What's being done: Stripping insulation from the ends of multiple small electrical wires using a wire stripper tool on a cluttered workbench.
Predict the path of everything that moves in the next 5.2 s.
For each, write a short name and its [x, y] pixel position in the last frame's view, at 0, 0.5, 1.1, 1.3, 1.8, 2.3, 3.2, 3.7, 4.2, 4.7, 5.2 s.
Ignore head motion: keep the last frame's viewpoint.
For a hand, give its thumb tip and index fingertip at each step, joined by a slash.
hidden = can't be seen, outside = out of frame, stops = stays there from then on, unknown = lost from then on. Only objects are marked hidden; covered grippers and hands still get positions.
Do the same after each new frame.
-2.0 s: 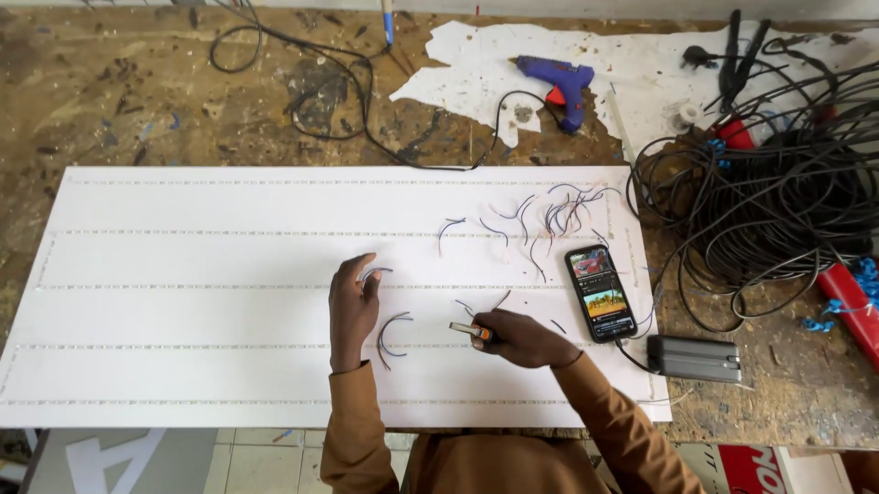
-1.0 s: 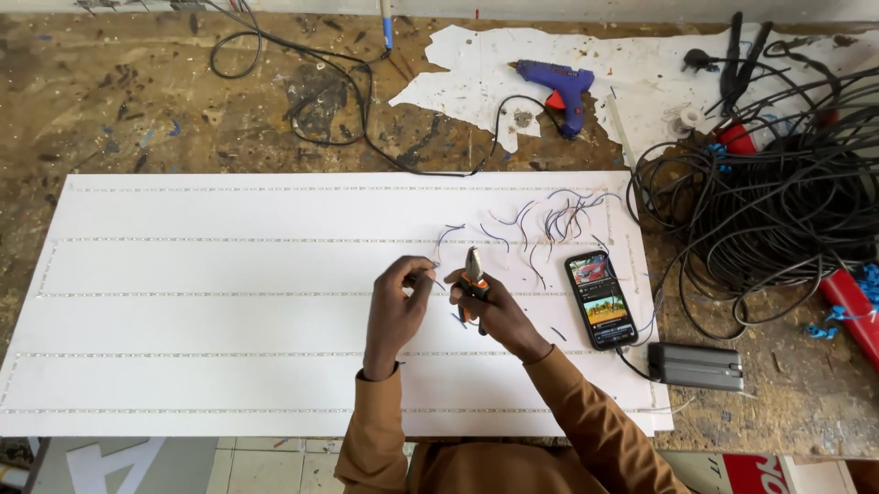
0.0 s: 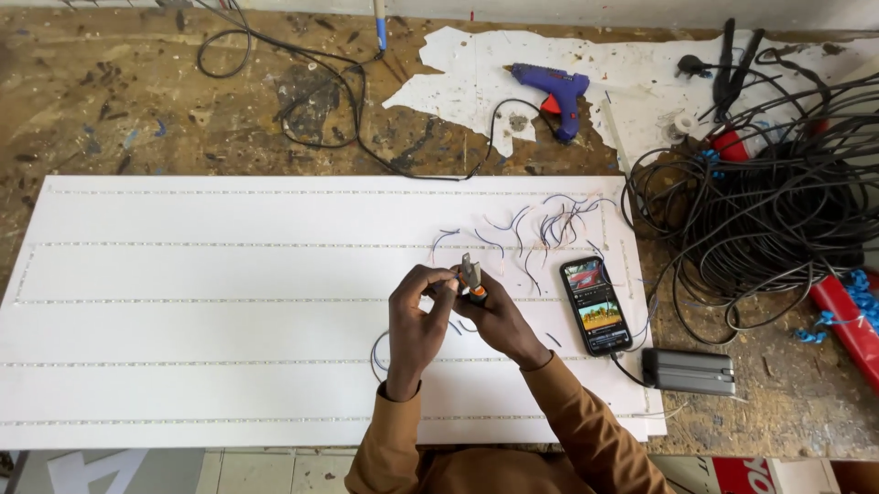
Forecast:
orange-handled pliers: [474, 284] [489, 294] [498, 308] [498, 302] [503, 299] [492, 300] [500, 291] [477, 289] [464, 279] [461, 284] [477, 284]
short blue wire: [450, 281] [470, 282] [473, 281] [474, 275] [484, 268] [448, 289] [408, 230] [443, 241] [456, 260] [455, 271] [459, 273]
left hand: [451, 280]/[458, 278] [476, 290]/[481, 289] [484, 309]/[492, 315] [482, 303]/[490, 312] [486, 293]/[490, 287] [470, 295]/[478, 287] [414, 238]/[423, 230] [435, 257]/[444, 258] [454, 270]/[455, 272] [448, 281]/[448, 289] [468, 277]/[462, 278]
right hand: [450, 300]/[441, 277] [468, 299]/[463, 279] [482, 298]/[487, 277] [479, 294]/[486, 275] [489, 286]/[498, 280] [467, 308]/[468, 299] [507, 265]/[482, 267] [451, 304]/[460, 280] [449, 309]/[439, 270] [456, 306]/[453, 295] [457, 301]/[455, 295]

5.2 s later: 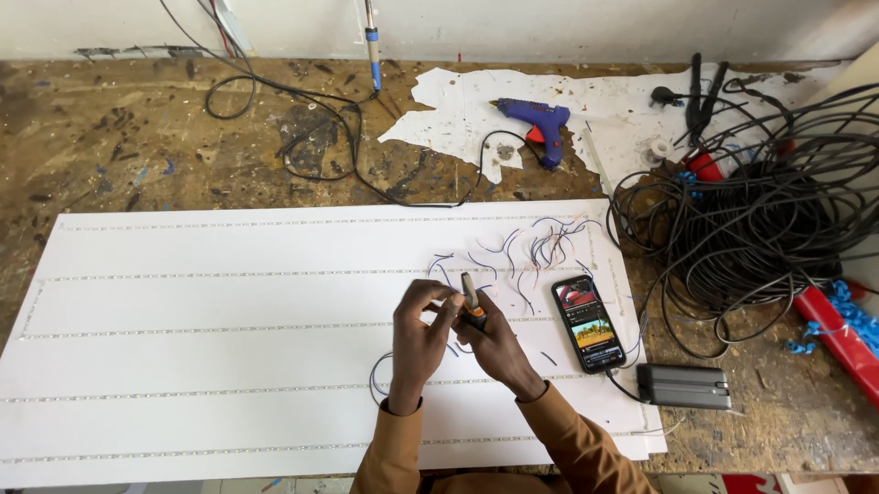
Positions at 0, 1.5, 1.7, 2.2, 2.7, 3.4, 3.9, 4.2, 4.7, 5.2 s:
orange-handled pliers: [472, 303] [497, 332] [474, 348] [504, 306] [507, 301] [509, 301] [504, 309] [495, 309] [510, 308] [512, 310]
short blue wire: [455, 292] [459, 270] [486, 260] stops
short black wire: [456, 307] [456, 307] [456, 307] [456, 307] [456, 307] [456, 307] [456, 307] [456, 307] [471, 302] [473, 293]
left hand: [462, 295]/[458, 296] [453, 272]/[461, 271] [451, 257]/[438, 229] [430, 274]/[433, 263] [437, 257]/[441, 256] [438, 258]/[441, 254] [431, 250]/[435, 249] [417, 196]/[421, 193] [459, 301]/[465, 291] [468, 293]/[472, 296]
right hand: [454, 319]/[452, 314] [480, 333]/[483, 335] [467, 351]/[467, 337] [495, 305]/[483, 312] [488, 306]/[484, 288] [491, 296]/[480, 279] [488, 310]/[479, 294] [483, 310]/[472, 301] [490, 311]/[489, 303] [493, 311]/[492, 303]

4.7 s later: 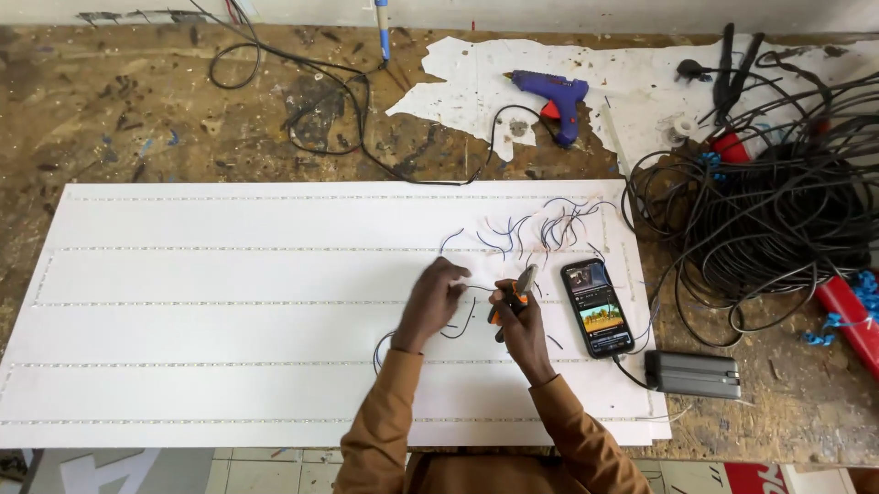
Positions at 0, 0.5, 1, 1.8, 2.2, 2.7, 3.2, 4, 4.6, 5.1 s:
orange-handled pliers: [515, 294] [517, 296] [502, 292] [523, 306] [523, 310] [500, 306] [490, 305] [521, 303] [481, 333] [510, 317]
short black wire: [475, 287] [477, 278] [491, 276] [510, 291] [516, 299] [475, 267] [475, 294] [404, 239] [430, 241] [493, 271]
left hand: [463, 286]/[470, 276] [473, 278]/[476, 281] [485, 282]/[490, 284] [508, 310]/[513, 316] [506, 313]/[518, 320] [490, 298]/[494, 299] [456, 288]/[466, 286] [419, 249]/[426, 254] [431, 259]/[442, 253] [480, 282]/[491, 280]
right hand: [495, 296]/[494, 288] [498, 296]/[496, 289] [484, 299]/[474, 263] [507, 289]/[512, 281] [508, 293]/[516, 285] [489, 309]/[489, 294] [466, 313]/[467, 306] [504, 294]/[510, 293] [461, 352]/[448, 319] [489, 336]/[483, 296]

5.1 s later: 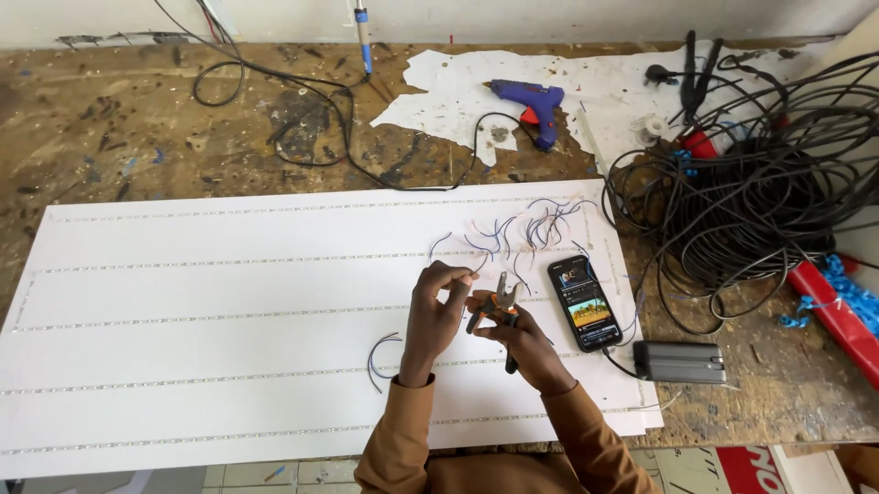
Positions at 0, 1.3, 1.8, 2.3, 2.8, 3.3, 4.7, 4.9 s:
orange-handled pliers: [500, 312] [507, 308] [500, 299] [516, 300] [509, 325] [514, 331] [657, 286] [657, 286]
short black wire: [481, 265] [478, 274] [481, 272] [423, 247] [469, 221] [437, 214] stops
left hand: [469, 277]/[479, 275] [496, 290]/[499, 286] [477, 281]/[487, 289] [437, 252]/[451, 263] [479, 227]/[481, 221] [447, 266]/[442, 250] [558, 307]/[555, 294] [550, 304]/[548, 292]
right hand: [480, 331]/[472, 292] [490, 318]/[492, 311] [489, 319]/[488, 303] [495, 292]/[505, 292] [487, 332]/[496, 326] [514, 335]/[496, 321] [599, 294]/[589, 283] [600, 293]/[587, 282]

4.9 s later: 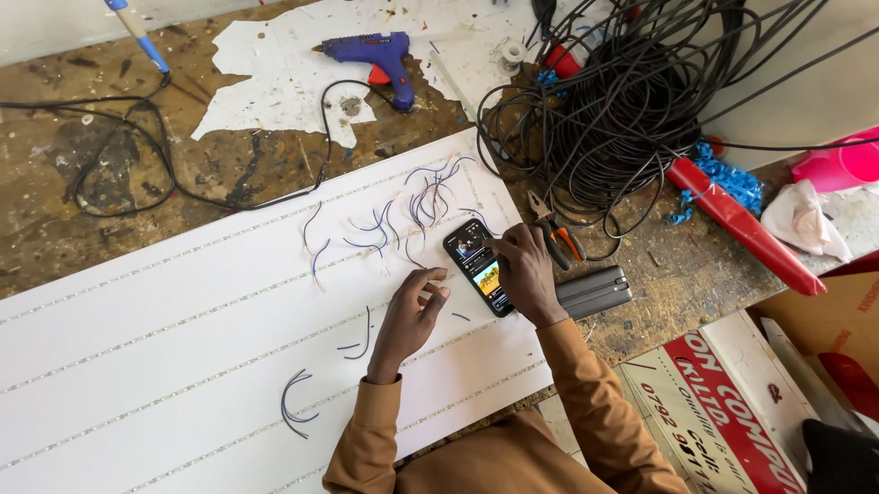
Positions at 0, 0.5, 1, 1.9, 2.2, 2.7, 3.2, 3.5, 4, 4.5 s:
orange-handled pliers: [552, 228] [552, 228] [552, 228] [552, 228] [549, 224] [496, 276] [411, 292] [407, 306] stops
short black wire: [368, 338] [368, 338] [389, 332] [379, 292] [429, 257] [415, 276] [356, 338] [322, 358] [311, 364] [322, 361]
left hand: [448, 288]/[447, 272] [440, 289]/[440, 272] [388, 295]/[388, 278] [371, 301]/[373, 307] [413, 268]/[413, 271] [410, 277]/[415, 270] [381, 304]/[386, 299] [372, 319]/[381, 315] [360, 319]/[368, 317] [368, 319]/[378, 313]
right hand: [502, 251]/[486, 245] [478, 272]/[463, 267] [414, 330]/[406, 333] [513, 254]/[512, 243] [538, 244]/[552, 211] [482, 285]/[475, 268] [394, 328]/[383, 297] [384, 333]/[376, 299] [378, 327]/[369, 287] [380, 329]/[368, 296]

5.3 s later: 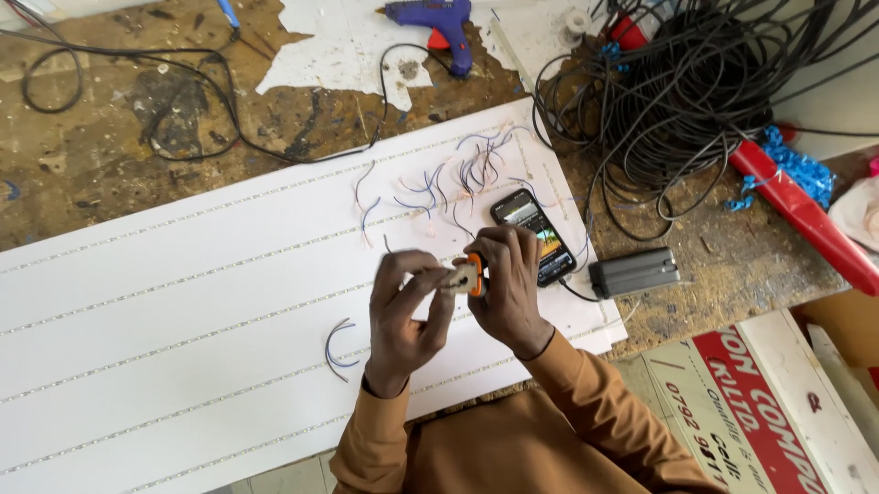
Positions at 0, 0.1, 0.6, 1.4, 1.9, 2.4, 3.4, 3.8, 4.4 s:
orange-handled pliers: [468, 276] [471, 271] [455, 280] [499, 262] [521, 243] [480, 271] [480, 275] [481, 274] [482, 283]
short black wire: [391, 251] [417, 243] [412, 253] [359, 230] [379, 215] [429, 250] [431, 247] [440, 264] [457, 278]
left hand: [445, 279]/[455, 280] [444, 273]/[437, 268] [425, 267]/[434, 261] [364, 239]/[375, 238] [387, 231]/[393, 230] [429, 265]/[446, 270] [431, 265]/[446, 271] [438, 283]/[454, 291] [451, 295]/[466, 305]
right hand: [457, 263]/[466, 252] [461, 265]/[468, 255] [430, 301]/[432, 299] [474, 260]/[469, 254] [495, 265]/[493, 222] [461, 289]/[441, 249] [461, 290]/[447, 260] [453, 275]/[455, 262] [463, 261]/[470, 263]

